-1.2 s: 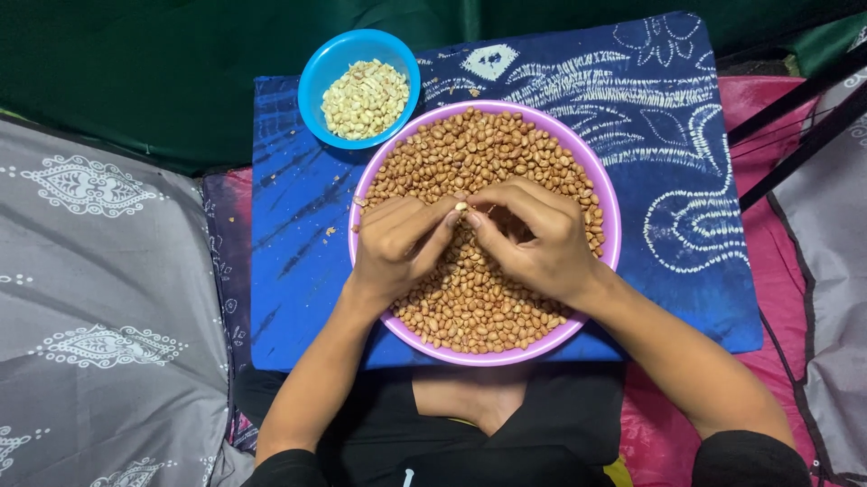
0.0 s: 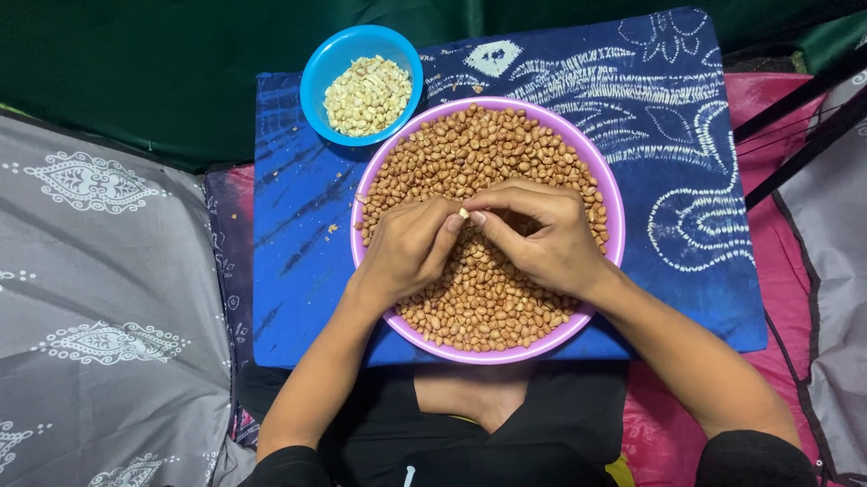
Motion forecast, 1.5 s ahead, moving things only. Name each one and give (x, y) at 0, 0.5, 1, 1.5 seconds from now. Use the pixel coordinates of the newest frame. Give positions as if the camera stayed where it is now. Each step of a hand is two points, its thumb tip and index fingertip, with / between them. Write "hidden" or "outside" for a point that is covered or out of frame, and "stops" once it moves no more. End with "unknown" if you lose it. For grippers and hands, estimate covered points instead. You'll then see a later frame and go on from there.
left hand: (456, 216)/(468, 216) (461, 221)/(460, 224) (465, 227)/(456, 233) (462, 230)/(459, 232)

